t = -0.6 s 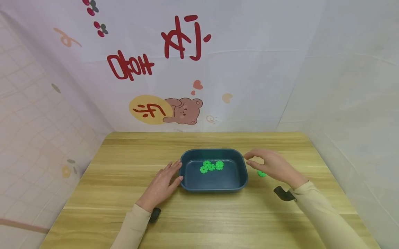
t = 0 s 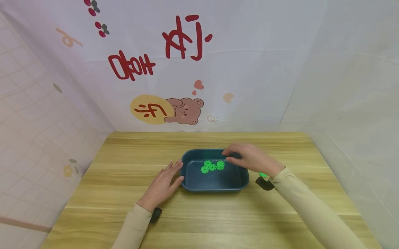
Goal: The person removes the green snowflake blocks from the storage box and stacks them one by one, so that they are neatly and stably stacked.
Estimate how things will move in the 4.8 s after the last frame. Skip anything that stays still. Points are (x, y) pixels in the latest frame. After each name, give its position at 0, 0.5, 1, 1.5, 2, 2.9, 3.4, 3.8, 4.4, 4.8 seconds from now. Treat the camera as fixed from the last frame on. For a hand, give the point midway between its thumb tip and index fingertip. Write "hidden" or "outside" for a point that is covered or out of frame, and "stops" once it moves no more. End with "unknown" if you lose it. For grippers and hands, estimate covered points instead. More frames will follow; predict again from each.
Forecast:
right hand: (225, 160) (213, 160) (206, 165) (204, 172) (204, 171) (204, 172) (204, 172) (204, 173) (204, 171) (204, 167)

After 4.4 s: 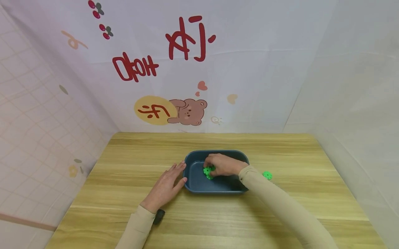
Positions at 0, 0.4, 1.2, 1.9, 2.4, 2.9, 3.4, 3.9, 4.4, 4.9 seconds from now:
green snowflake block: (207, 171) (207, 166) (212, 162) (222, 162) (230, 164) (238, 164) (249, 165) (259, 168) (267, 170) (268, 172)
right hand: (207, 173) (207, 169) (211, 164) (221, 164) (229, 166) (237, 167) (249, 169) (259, 171) (267, 173) (269, 175)

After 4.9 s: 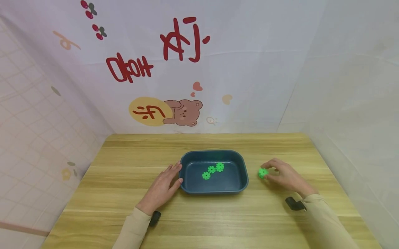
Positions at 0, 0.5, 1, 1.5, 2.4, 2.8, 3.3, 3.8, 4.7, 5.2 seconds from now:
right hand: (264, 174) (265, 174) (265, 176) (263, 176) (264, 176) (264, 175) (263, 168) (252, 166) (221, 166) (211, 167)

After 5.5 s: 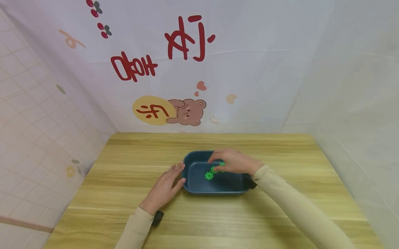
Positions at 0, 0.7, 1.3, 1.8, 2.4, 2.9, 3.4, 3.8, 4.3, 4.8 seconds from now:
green snowflake block: (209, 176) (209, 176) (208, 175) (209, 176) (209, 176) (208, 175) (207, 172) (206, 169) (207, 167) (209, 166)
right hand: (211, 170) (208, 174) (207, 176) (208, 178) (209, 179) (208, 177) (206, 174) (205, 172) (206, 170) (208, 169)

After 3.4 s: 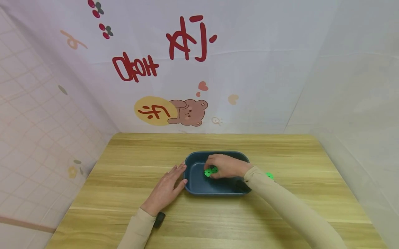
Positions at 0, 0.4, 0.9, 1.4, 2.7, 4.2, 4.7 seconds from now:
green snowflake block: (208, 173) (208, 170) (208, 167) (210, 166) (228, 165) (256, 169) (264, 171)
right hand: (208, 175) (207, 173) (208, 171) (210, 170) (227, 168) (255, 171) (264, 173)

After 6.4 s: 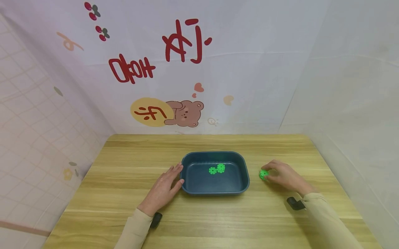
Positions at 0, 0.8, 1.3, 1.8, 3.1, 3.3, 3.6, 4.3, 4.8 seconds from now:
right hand: (265, 175) (264, 176) (264, 176) (265, 165) (229, 172) (225, 172) (221, 172) (218, 176) (215, 175)

